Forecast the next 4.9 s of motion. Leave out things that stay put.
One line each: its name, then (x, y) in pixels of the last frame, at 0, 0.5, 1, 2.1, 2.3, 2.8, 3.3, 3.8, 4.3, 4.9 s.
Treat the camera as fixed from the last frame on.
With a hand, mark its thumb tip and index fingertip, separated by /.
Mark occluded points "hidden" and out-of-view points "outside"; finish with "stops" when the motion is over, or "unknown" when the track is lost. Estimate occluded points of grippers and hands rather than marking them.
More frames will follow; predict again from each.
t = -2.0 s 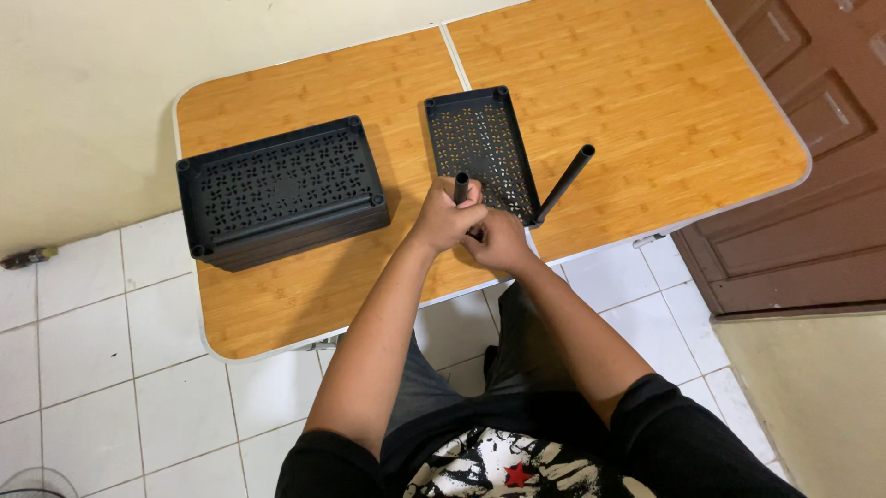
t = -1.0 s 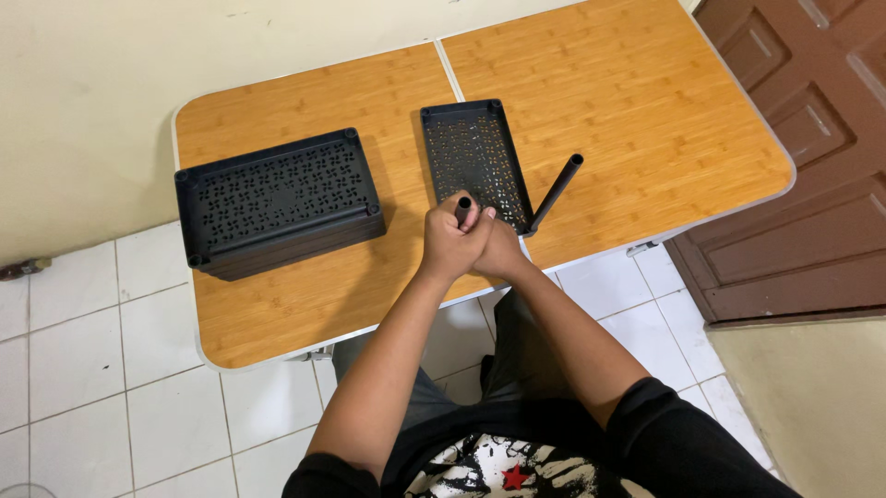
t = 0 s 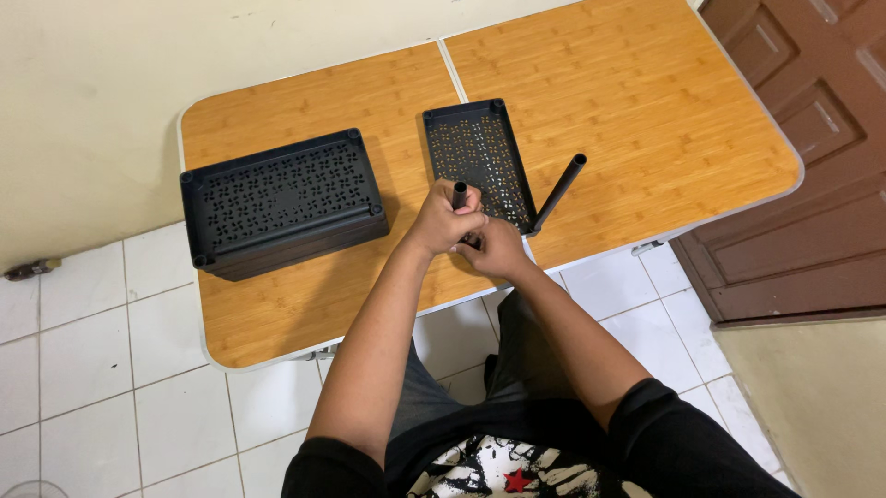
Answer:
black perforated plastic tray: (478, 169) (477, 163) (475, 164) (475, 165) (476, 166) (478, 168) (476, 190) (486, 199) (500, 211) (496, 230)
black plastic tube: (461, 209) (458, 206) (460, 218) (456, 203) (457, 204) (462, 210) (497, 236) (565, 230) (629, 182) (607, 144)
left hand: (480, 219)/(453, 216) (486, 212)/(459, 187) (482, 202)/(468, 221) (476, 205)/(455, 209) (475, 204)/(455, 209) (432, 170)/(453, 163) (421, 233)/(440, 200) (436, 251)/(460, 221) (485, 284)/(505, 251) (528, 321)/(535, 270)
right hand: (453, 251)/(468, 239) (460, 245)/(469, 236) (455, 248)/(469, 233) (454, 243)/(463, 238) (458, 243)/(460, 241) (455, 243)/(462, 239) (487, 273)/(486, 262) (543, 265)/(537, 257) (588, 230)/(588, 204) (535, 232)/(569, 195)

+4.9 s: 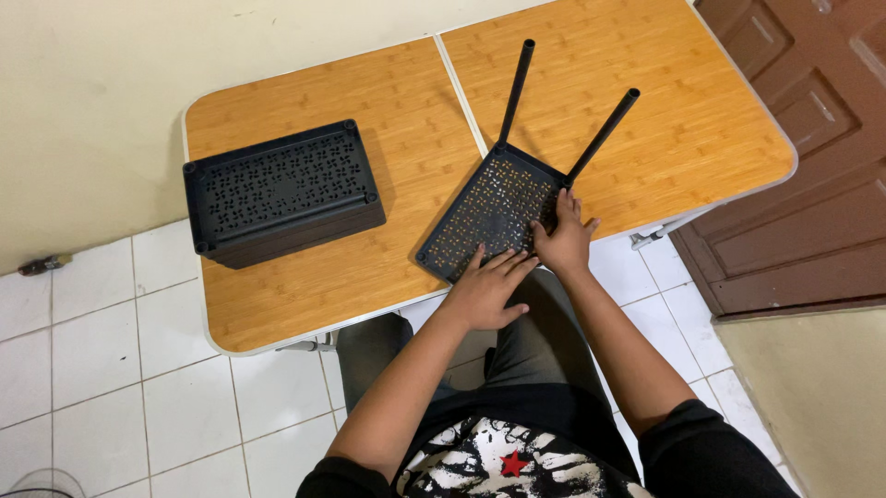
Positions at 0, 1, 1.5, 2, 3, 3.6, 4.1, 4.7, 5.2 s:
black perforated plastic tray: (496, 221) (478, 216) (470, 198) (465, 193) (462, 191) (460, 203) (456, 209) stops
black plastic tube: (602, 137) (525, 92) (506, 72) (493, 65) (490, 64) (486, 78) (479, 84) stops
left hand: (526, 308)/(533, 259) (482, 294)/(462, 253) (485, 274)/(461, 234) (484, 268)/(461, 229) (478, 261)/(450, 224) (439, 254)/(423, 213) (329, 248)/(294, 211) (239, 263)/(222, 248) (228, 254)/(226, 238)
right hand: (533, 225)/(567, 189) (510, 199)/(522, 171) (493, 221)/(518, 174) (492, 217)/(513, 173) (485, 219)/(512, 171) (473, 213)/(498, 163) (401, 218)/(416, 160) (326, 224)/(316, 192) (334, 220)/(322, 215)

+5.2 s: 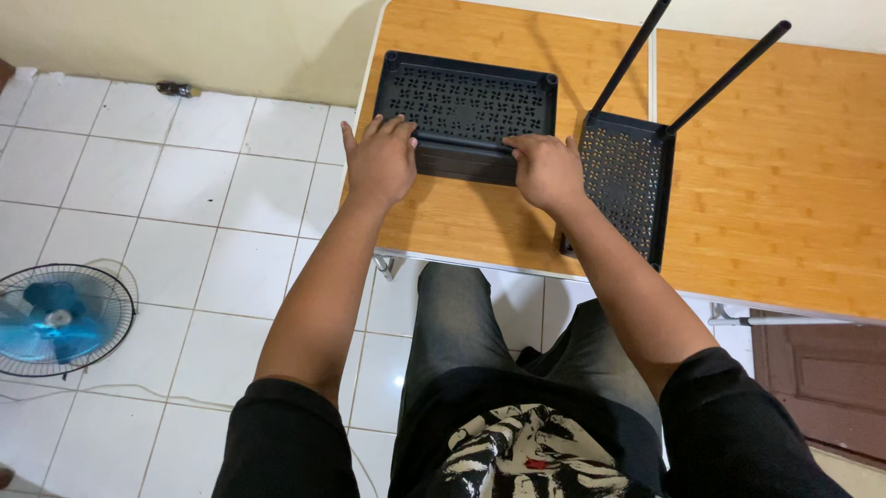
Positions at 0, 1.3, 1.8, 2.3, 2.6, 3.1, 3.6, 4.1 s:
black plastic tube: (464, 142) (485, 127) (531, 123) (613, 144) (654, 155) (641, 165) (616, 182) (581, 216)
left hand: (410, 141)/(411, 125) (419, 130)/(420, 115) (472, 120)/(472, 105) (555, 132)/(561, 115) (601, 137)/(610, 121) (631, 150)/(635, 127) (615, 219)/(626, 194) (590, 243)/(591, 220)
right hand: (520, 154)/(508, 144) (533, 142)/(543, 127) (595, 143)/(596, 130) (670, 170)/(676, 157) (710, 189)/(713, 179) (654, 228)/(665, 217) (592, 237)/(603, 223) (561, 269)/(571, 252)

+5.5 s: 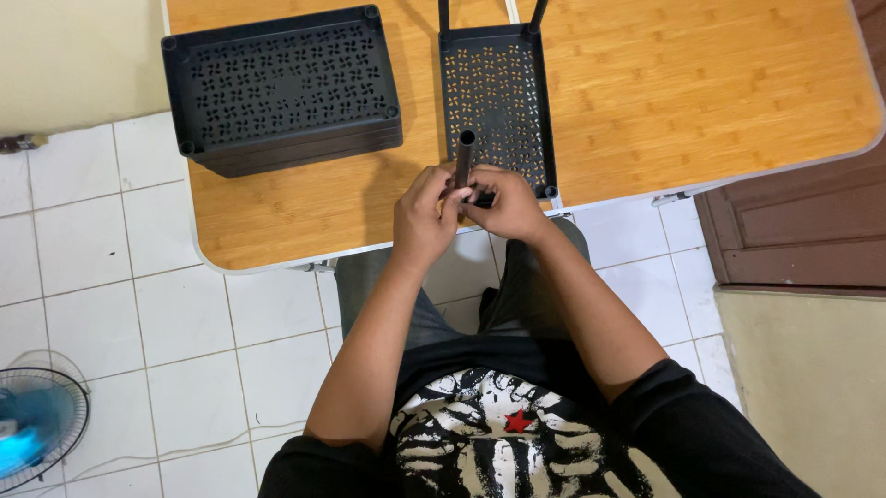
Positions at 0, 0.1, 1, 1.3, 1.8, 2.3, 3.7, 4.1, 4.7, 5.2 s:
left hand: (465, 188)/(459, 172) (466, 189)/(458, 173) (476, 186)/(464, 165) (483, 170)/(475, 165) (500, 162)/(468, 182) (497, 165)/(460, 185) (483, 156)/(479, 140) (506, 176)/(482, 158) (498, 157)/(476, 174) (495, 174)/(463, 184)

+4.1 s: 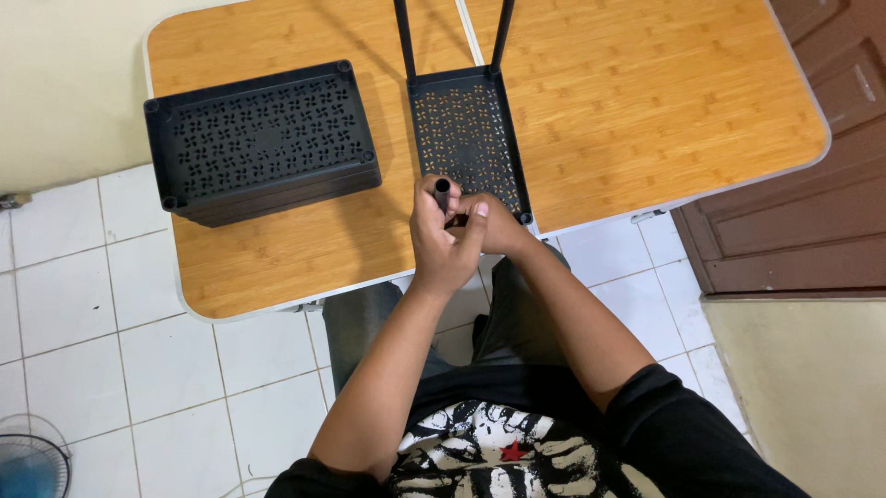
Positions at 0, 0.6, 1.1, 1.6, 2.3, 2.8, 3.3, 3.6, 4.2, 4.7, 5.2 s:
left hand: (479, 208)/(454, 193) (471, 190)/(450, 207) (469, 206)/(439, 218) (467, 215)/(438, 215) (464, 207)/(436, 208) (469, 198)/(443, 211) (450, 183)/(458, 193) (455, 193)/(461, 173) (482, 204)/(450, 231) (474, 200)/(440, 223) (468, 202)/(438, 213)

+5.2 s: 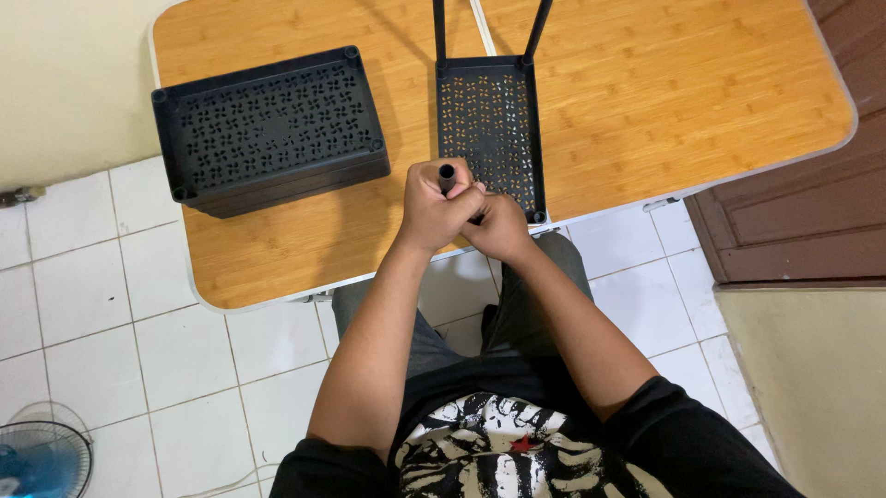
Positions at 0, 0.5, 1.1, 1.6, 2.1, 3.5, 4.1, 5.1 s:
left hand: (475, 189)/(445, 201) (471, 199)/(440, 201) (468, 195)/(442, 197) (488, 163)/(460, 182) (469, 172)/(471, 158) (479, 176)/(448, 188) (475, 186)/(442, 186) (489, 175)/(468, 180)
right hand: (454, 223)/(467, 220) (449, 223)/(461, 215) (451, 226)/(461, 216) (466, 215)/(467, 215) (464, 215)/(459, 204) (459, 215)/(465, 210) (450, 220)/(464, 211) (457, 213)/(456, 205)

